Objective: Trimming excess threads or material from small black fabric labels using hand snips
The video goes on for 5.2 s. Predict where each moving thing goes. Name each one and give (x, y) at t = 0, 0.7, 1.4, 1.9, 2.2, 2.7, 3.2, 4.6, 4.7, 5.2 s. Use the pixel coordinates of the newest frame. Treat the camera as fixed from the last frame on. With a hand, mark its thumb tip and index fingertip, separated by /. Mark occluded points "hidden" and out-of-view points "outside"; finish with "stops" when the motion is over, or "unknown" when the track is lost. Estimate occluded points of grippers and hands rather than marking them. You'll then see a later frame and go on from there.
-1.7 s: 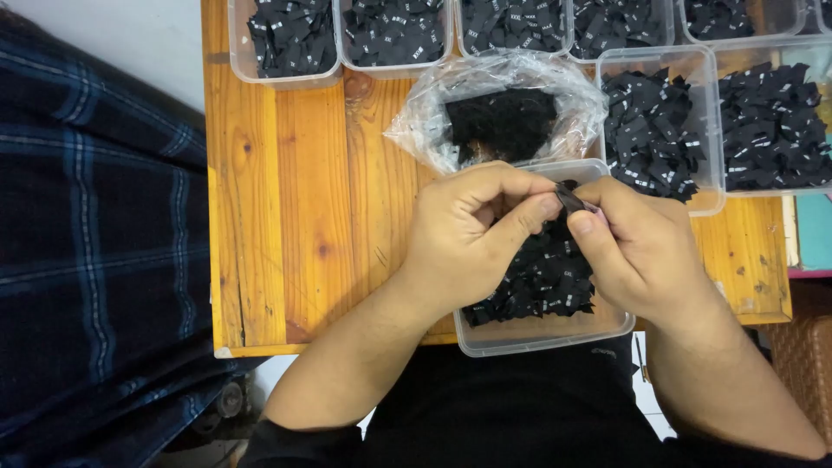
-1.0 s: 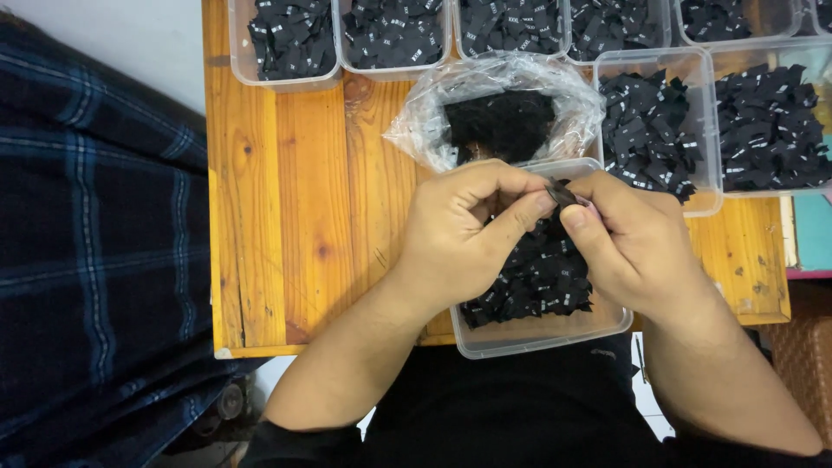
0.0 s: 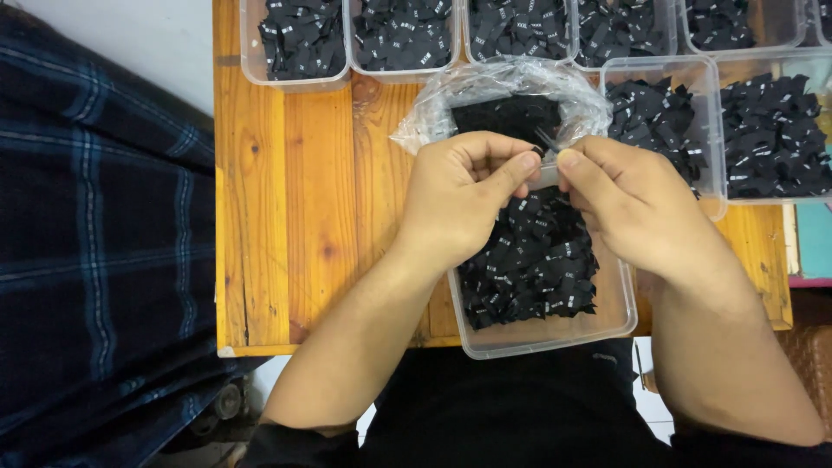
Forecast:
pink-handled thread snips: (554, 147) (580, 155) (620, 157) (617, 159) (613, 165) (551, 182) (550, 185) (696, 139) (758, 126) (771, 100)
small black fabric label: (538, 151) (504, 128) (545, 159) (549, 163) (525, 156) (518, 164) (518, 166) hidden hidden hidden
left hand: (535, 159)/(541, 163) (506, 140)/(505, 124) (537, 170)/(530, 157) (542, 170)/(548, 157) (521, 163)/(524, 169) (518, 170)/(523, 176) (519, 170)/(522, 180) (507, 159)/(505, 143) (487, 154)/(486, 134) (464, 189)/(458, 174)
right hand: (565, 154)/(574, 201) (564, 165)/(562, 136) (560, 163)/(563, 152) (561, 157)/(565, 158) (567, 163)/(562, 155) (555, 194)/(543, 189) (551, 195)/(541, 191) (630, 140)/(636, 158) (691, 117)/(693, 133) (706, 95)/(703, 113)

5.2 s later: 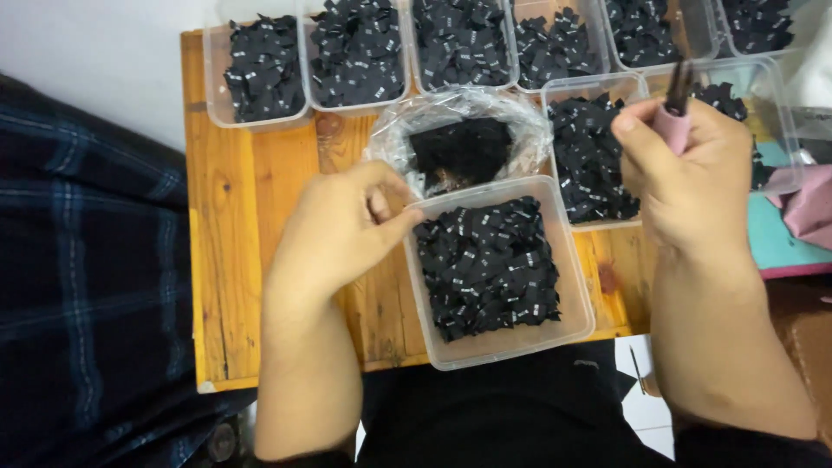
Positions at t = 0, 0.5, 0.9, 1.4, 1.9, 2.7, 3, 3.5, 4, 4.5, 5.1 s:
pink-handled thread snips: (673, 117) (418, 15) (420, 43) (621, 137) (682, 173) (610, 201) (604, 209) (600, 205) (527, 200) (517, 204) (514, 203)
small black fabric label: hidden hidden hidden hidden hidden hidden (524, 214) (514, 200) (482, 188) stops
left hand: (416, 214)/(410, 200) (407, 210)/(412, 214) (419, 216)/(415, 208) (463, 220)/(463, 233) (440, 197)/(479, 193) (512, 223)/(501, 186) (520, 230)/(515, 204) (501, 208)/(504, 195) (480, 198)/(488, 191) stops
right hand: (620, 115)/(621, 131) (401, 36)/(437, 51) (402, 51)/(425, 75) (573, 130)/(555, 141) (628, 158)/(602, 159) (547, 202)/(545, 185) (541, 207)/(541, 205) (536, 202)/(537, 202) (528, 214)/(511, 195) (519, 216)/(508, 209) (515, 215)/(508, 209)

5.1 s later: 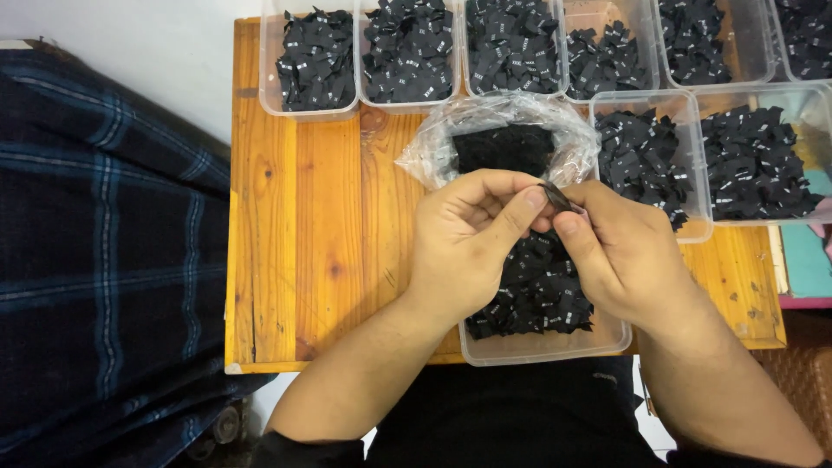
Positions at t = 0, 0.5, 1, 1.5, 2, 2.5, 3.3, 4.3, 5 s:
pink-handled thread snips: (566, 205) (568, 172) (586, 192) (609, 182) (623, 170) (613, 81) (609, 133) (652, 213) (636, 213)
small black fabric label: (542, 186) (515, 160) (533, 181) (546, 192) (551, 181) hidden hidden hidden hidden
left hand: (537, 199)/(544, 190) (510, 169)/(513, 157) (530, 190)/(518, 179) (540, 204)/(534, 193) (501, 172)/(501, 154) (523, 203)/(518, 194) (484, 243)/(512, 247) (549, 227)/(559, 223) (550, 262)/(565, 213)
right hand: (567, 217)/(556, 211) (579, 179)/(561, 203) (593, 197)/(564, 210) (563, 194)/(562, 183) (568, 179)/(575, 193) (578, 88)/(579, 110) (575, 137)/(556, 141) (603, 214)/(658, 245) (589, 215)/(586, 220)

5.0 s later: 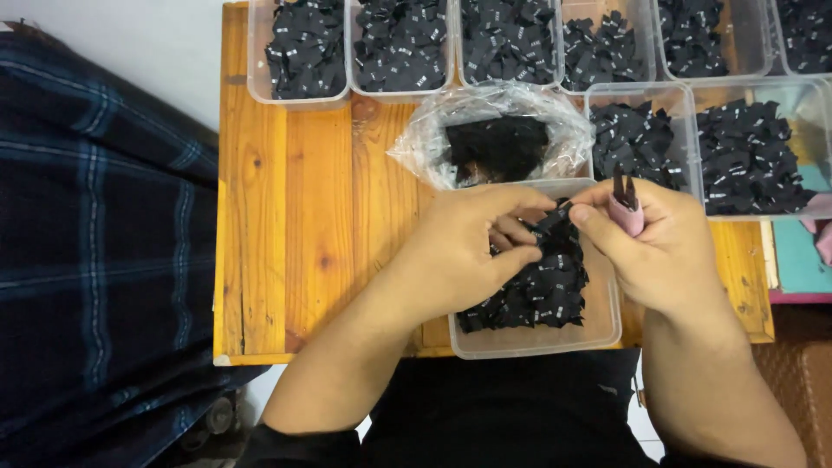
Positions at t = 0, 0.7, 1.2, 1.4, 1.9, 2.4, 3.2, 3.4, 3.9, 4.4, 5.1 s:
pink-handled thread snips: (625, 207) (622, 205) (605, 207) (582, 218) (578, 221) (609, 213) (627, 213) (628, 212) (634, 209) (608, 176) (554, 154)
small black fabric label: (554, 218) (547, 209) (529, 190) (531, 194) (546, 208) (548, 203) (559, 209) (559, 210) (562, 209) (527, 168) (529, 138)
left hand: (537, 256)/(553, 205) (537, 224)/(544, 204) (525, 200)/(535, 182) (527, 202)/(536, 192) (541, 216)/(548, 199) (527, 206)/(525, 191) (549, 221)/(553, 202) (551, 219)/(549, 205) (548, 221)/(551, 204) (528, 183)/(530, 164) (529, 148)/(532, 142)
right hand: (578, 208)/(575, 213) (563, 209)/(565, 202) (577, 219)/(565, 184) (576, 230)/(553, 210) (572, 236)/(564, 214) (560, 216)/(567, 200) (573, 208)/(578, 207) (573, 207)/(575, 206) (575, 208)/(580, 207) (557, 175)/(556, 168) (555, 168)/(546, 161)

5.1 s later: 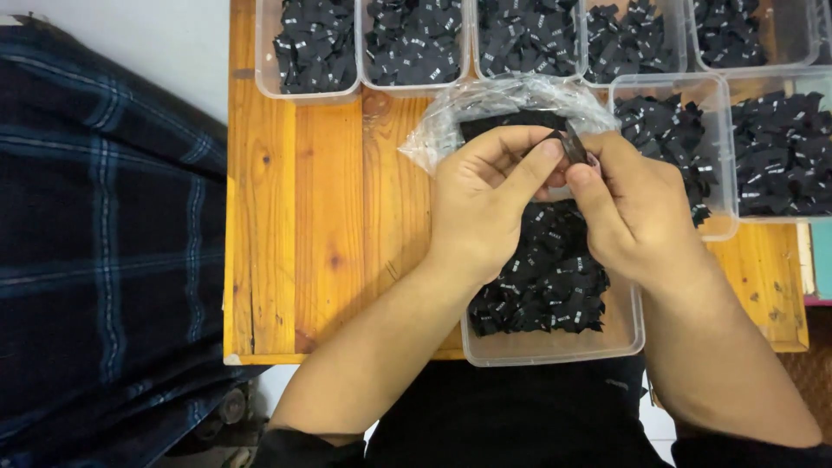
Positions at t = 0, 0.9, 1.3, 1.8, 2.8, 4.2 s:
pink-handled thread snips: (580, 152) (575, 153) (644, 144) (662, 148) (486, 2) (768, 168)
small black fabric label: (555, 137) (554, 139) (561, 146) (576, 166) hidden hidden
left hand: (555, 148)/(558, 140) (553, 152)/(556, 144) (549, 163)/(564, 137) (531, 155)/(540, 96) (530, 263)/(537, 282) (502, 255)/(533, 260)
right hand: (582, 169)/(571, 160) (577, 167)/(570, 172) (607, 154)/(599, 146) (601, 154)/(608, 166) (481, 14)/(520, 32) (716, 142)/(682, 130)

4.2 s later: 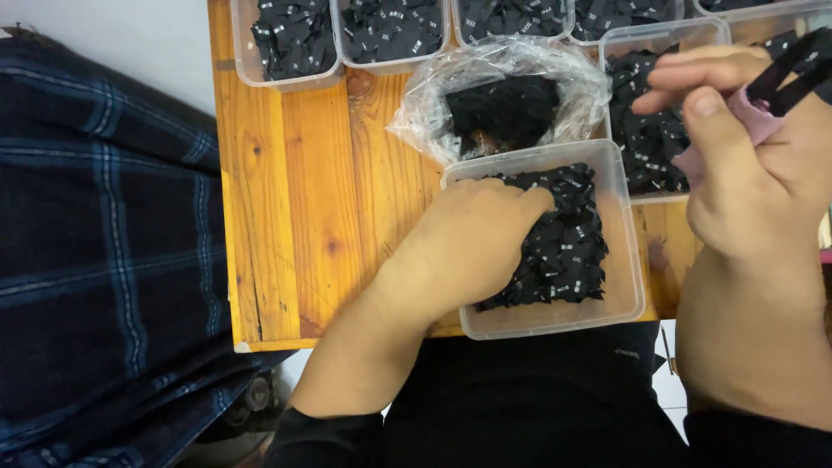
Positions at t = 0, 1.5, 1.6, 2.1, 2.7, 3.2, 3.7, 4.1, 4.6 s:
pink-handled thread snips: (758, 109) (683, 193) (699, 176) (694, 187) (632, 181) (577, 196) (574, 198) (573, 196) (585, 201)
small black fabric label: hidden hidden hidden (579, 182) (550, 169) (549, 181) stops
left hand: (491, 227)/(523, 230) (551, 189)/(552, 149) (559, 194)/(563, 156) (567, 199)/(573, 168) (542, 178)/(545, 167) (543, 188)/(545, 190) (544, 187)/(543, 194) (540, 188)/(542, 194) (536, 185)/(537, 189)
right hand: (700, 86)/(667, 78) (600, 159)/(606, 149) (619, 171)/(612, 158) (597, 187)/(611, 181) (640, 190)/(573, 176) (578, 212)/(568, 211) (575, 212)/(565, 212) (576, 212)/(565, 212) (589, 213)/(583, 219)

